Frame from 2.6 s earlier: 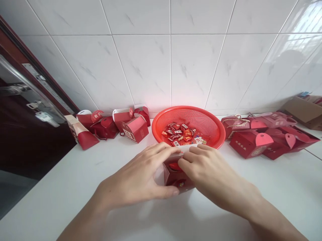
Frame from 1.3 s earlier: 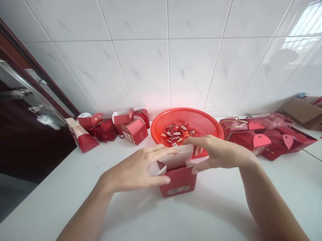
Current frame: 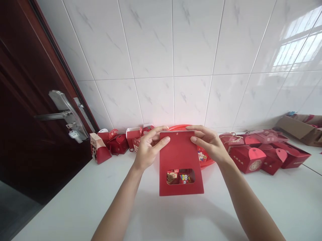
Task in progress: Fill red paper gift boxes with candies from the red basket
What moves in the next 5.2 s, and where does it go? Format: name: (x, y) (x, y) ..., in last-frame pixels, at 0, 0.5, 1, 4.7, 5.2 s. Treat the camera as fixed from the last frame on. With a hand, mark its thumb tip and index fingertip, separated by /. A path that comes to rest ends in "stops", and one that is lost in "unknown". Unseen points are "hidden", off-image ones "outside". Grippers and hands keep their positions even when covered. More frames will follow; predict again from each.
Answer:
red paper gift bag with window: (180, 164) (182, 167) (185, 162) (290, 168) (290, 168)
red gift box with white interior: (137, 144) (137, 144) hidden (136, 157) (147, 174)
right hand: (191, 138)/(185, 130) (188, 138)/(186, 136) (193, 139)/(187, 141) (136, 149)/(134, 150) (154, 167)/(156, 172)

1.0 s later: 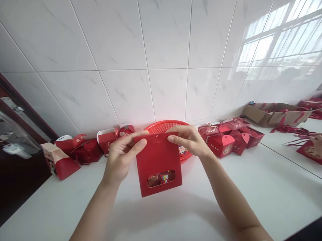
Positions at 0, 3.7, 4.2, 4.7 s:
red paper gift bag with window: (159, 164) (251, 151) stops
red gift box with white interior: hidden (107, 165) (118, 185) (141, 191)
right hand: (168, 137)/(164, 140) (109, 155)/(108, 157) (131, 173)/(133, 178) (150, 185)/(154, 195)

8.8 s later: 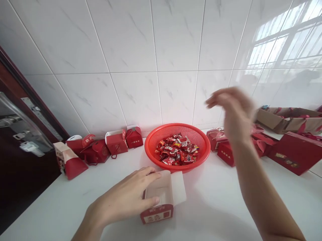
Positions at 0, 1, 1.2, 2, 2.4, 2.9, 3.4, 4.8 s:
red gift box with white interior: (160, 197) (156, 191) stops
handful of red wrapped candies: hidden (183, 144) (180, 143) (178, 139) (180, 138) (172, 145) (164, 141) (168, 143)
left hand: (155, 198)/(163, 175) (166, 168)/(169, 166) (163, 159)/(165, 154) (169, 144)/(165, 136) (169, 146)/(166, 138) (172, 146)/(172, 142) (165, 138)/(165, 141) (168, 140)/(167, 143)

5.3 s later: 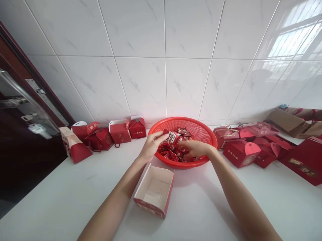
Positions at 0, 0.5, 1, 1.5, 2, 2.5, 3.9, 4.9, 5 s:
right hand: (185, 159)/(180, 154) (185, 141)/(186, 139) (183, 136)/(181, 134) (180, 140)/(179, 137) (185, 134)/(186, 133) (187, 130)/(186, 131) (177, 138)/(174, 129) (172, 135)/(178, 136) (177, 129)/(179, 133)

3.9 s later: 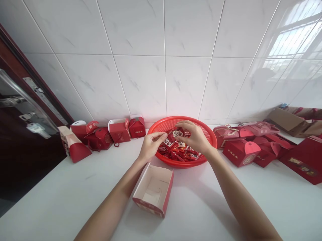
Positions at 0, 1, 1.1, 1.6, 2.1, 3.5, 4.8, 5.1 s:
red gift box with white interior: (153, 189) (153, 189) (153, 189) (153, 189) (153, 189) (153, 189) (156, 197) (155, 198)
handful of red wrapped candies: (170, 139) (170, 138) (169, 137) (167, 135) (168, 135) (162, 140) (162, 180) (156, 188)
left hand: (170, 134)/(169, 134) (170, 134)/(169, 136) (169, 133)/(168, 135) (165, 130)/(164, 133) (166, 131)/(164, 134) (161, 130)/(162, 133) (147, 191)/(139, 194) (144, 210)/(135, 197)
right hand: (176, 137)/(174, 128) (171, 134)/(177, 135) (177, 128)/(179, 132) (189, 151)/(182, 153) (185, 151)/(184, 154) (167, 132)/(174, 134) (165, 176)/(157, 171) (161, 183)/(151, 180)

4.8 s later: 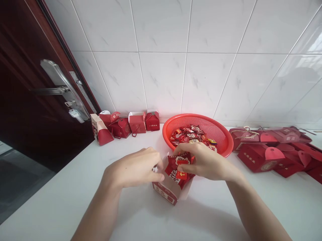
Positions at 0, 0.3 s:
handful of red wrapped candies: (178, 169) (171, 175)
left hand: (165, 175)/(157, 177) (161, 191)/(154, 178)
right hand: (180, 166)/(173, 160) (176, 171)/(168, 167)

